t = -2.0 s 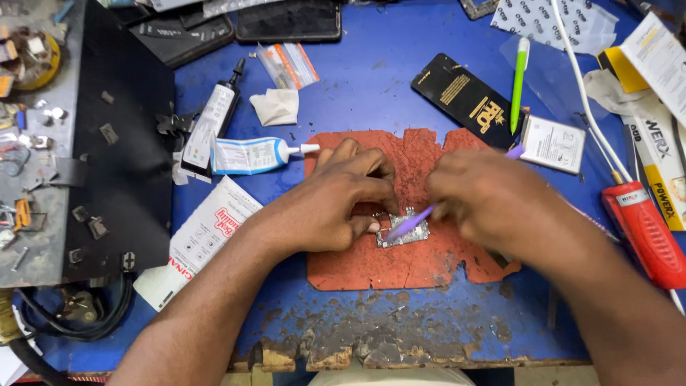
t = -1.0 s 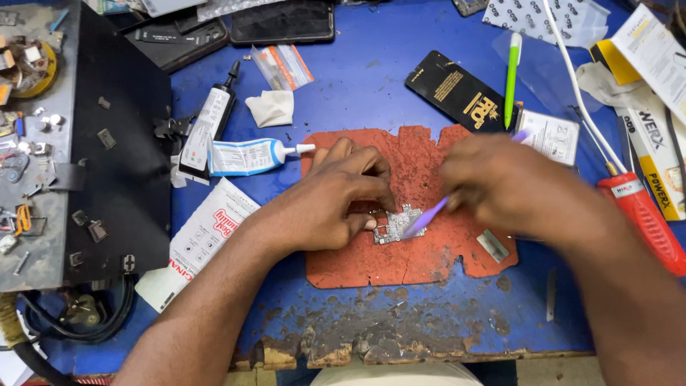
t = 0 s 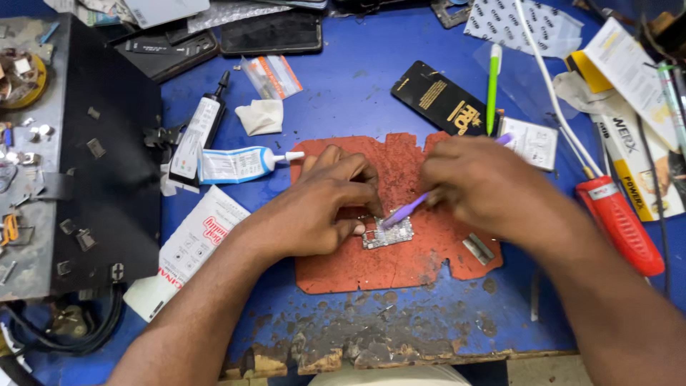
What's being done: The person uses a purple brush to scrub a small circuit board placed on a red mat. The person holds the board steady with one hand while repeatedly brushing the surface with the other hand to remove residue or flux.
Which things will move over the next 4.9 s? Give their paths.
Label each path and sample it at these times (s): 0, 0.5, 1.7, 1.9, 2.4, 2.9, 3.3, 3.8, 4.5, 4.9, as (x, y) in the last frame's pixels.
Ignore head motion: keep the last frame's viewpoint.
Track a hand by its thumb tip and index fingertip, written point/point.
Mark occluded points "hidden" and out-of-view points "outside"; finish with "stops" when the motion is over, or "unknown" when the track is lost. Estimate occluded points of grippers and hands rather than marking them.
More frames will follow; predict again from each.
purple toothbrush: (420, 200) (408, 212) (417, 215) (416, 211) (435, 197) (406, 225) (427, 213) (409, 217) (408, 217) (427, 202)
right hand: (436, 196)/(431, 192) (434, 211)/(426, 203) (437, 215)/(432, 202) (433, 211)/(429, 199) (449, 197)/(446, 187) (438, 218)/(425, 216) (451, 215)/(439, 201) (434, 212)/(423, 209) (433, 216)/(427, 207) (439, 202)/(437, 190)

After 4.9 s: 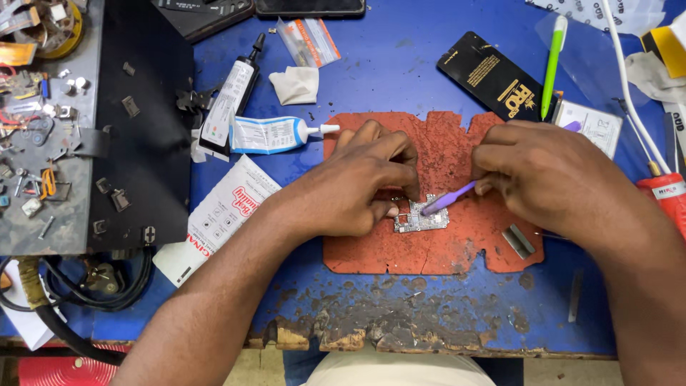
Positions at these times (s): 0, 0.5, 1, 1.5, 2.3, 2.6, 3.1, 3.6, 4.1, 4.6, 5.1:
purple toothbrush: (468, 188) (443, 208) (473, 195) (465, 192) (445, 199) (447, 198) (473, 187) (445, 209) (461, 201) (460, 206) (457, 209)
right hand: (483, 188)/(482, 175) (480, 202)/(468, 199) (503, 199)/(488, 188) (496, 197)/(480, 180) (465, 199)/(465, 192) (475, 195)/(470, 191) (493, 189)/(489, 179) (476, 207)/(466, 202) (493, 204)/(461, 178) (481, 211)/(470, 191) (477, 210)/(475, 202)

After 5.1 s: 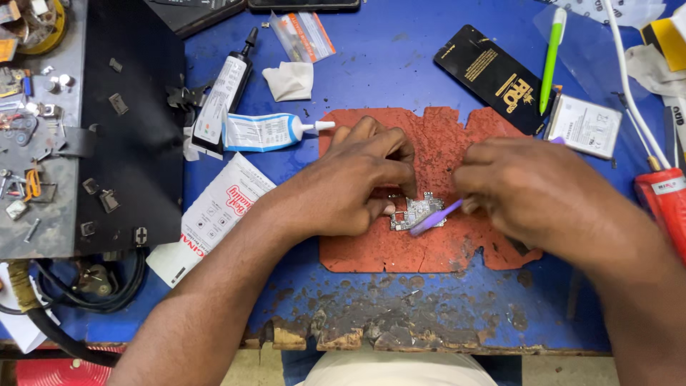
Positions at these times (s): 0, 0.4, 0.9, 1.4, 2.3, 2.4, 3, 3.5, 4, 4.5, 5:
purple toothbrush: (454, 206) (460, 196) (445, 199) (469, 186) (464, 188) (463, 189) (466, 190) (442, 208) (462, 198) (459, 199) (444, 199)
right hand: (475, 206)/(473, 198) (490, 198)/(478, 183) (474, 195)/(464, 187) (489, 187)/(486, 179) (497, 194)/(473, 176) (491, 193)/(472, 176) (507, 196)/(475, 177) (467, 213)/(462, 198) (505, 206)/(475, 187) (493, 206)/(467, 185) (470, 198)/(462, 189)

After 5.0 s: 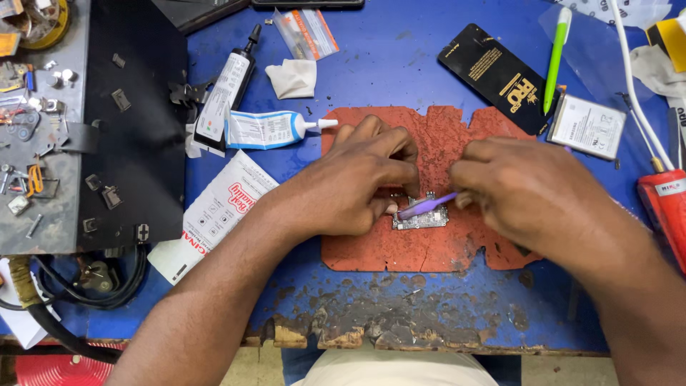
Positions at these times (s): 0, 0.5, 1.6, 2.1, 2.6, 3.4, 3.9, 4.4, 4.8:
purple toothbrush: (447, 198) (470, 185) (453, 200) (456, 198) (466, 195) (440, 207) (470, 188) (456, 193) (474, 185)
right hand: (473, 197)/(466, 188) (502, 187)/(486, 179) (487, 207)/(472, 195) (485, 200)/(460, 181) (501, 207)/(490, 193) (467, 212)/(456, 200) (511, 188)/(491, 183) (485, 200)/(476, 186) (499, 185)/(497, 177)

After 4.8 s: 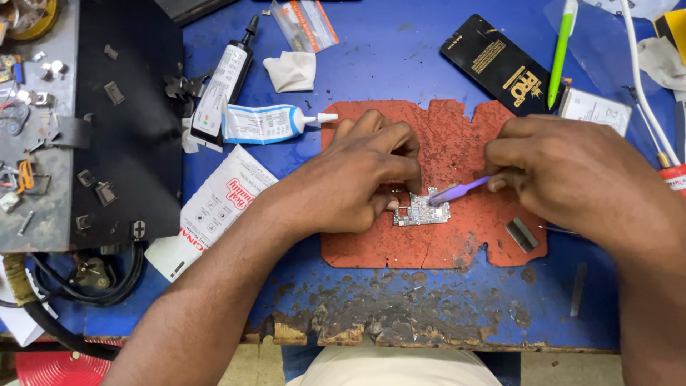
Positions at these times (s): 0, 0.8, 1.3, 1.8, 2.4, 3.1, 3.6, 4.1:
purple toothbrush: (478, 182) (455, 204) (475, 196) (453, 203) (454, 196) (466, 190) (453, 194) (468, 187)
right hand: (503, 182)/(501, 174) (494, 199)/(479, 194) (499, 206)/(487, 189) (479, 210)/(469, 194) (479, 200)/(469, 186) (507, 197)/(481, 184) (477, 197)/(467, 185) (500, 187)/(489, 183)

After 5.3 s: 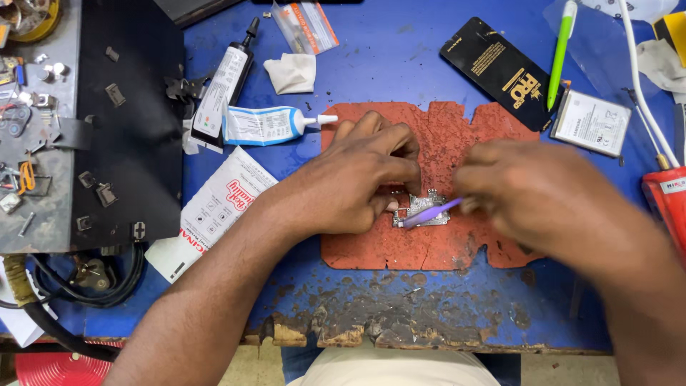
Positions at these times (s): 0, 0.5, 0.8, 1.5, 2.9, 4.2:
purple toothbrush: (451, 204) (470, 195) (475, 195) (466, 200) (450, 198) (456, 195)
right hand: (482, 211)/(471, 197) (507, 210)/(482, 186) (494, 203)/(482, 184) (500, 206)/(483, 191) (470, 207)/(466, 190) (477, 202)/(465, 186)

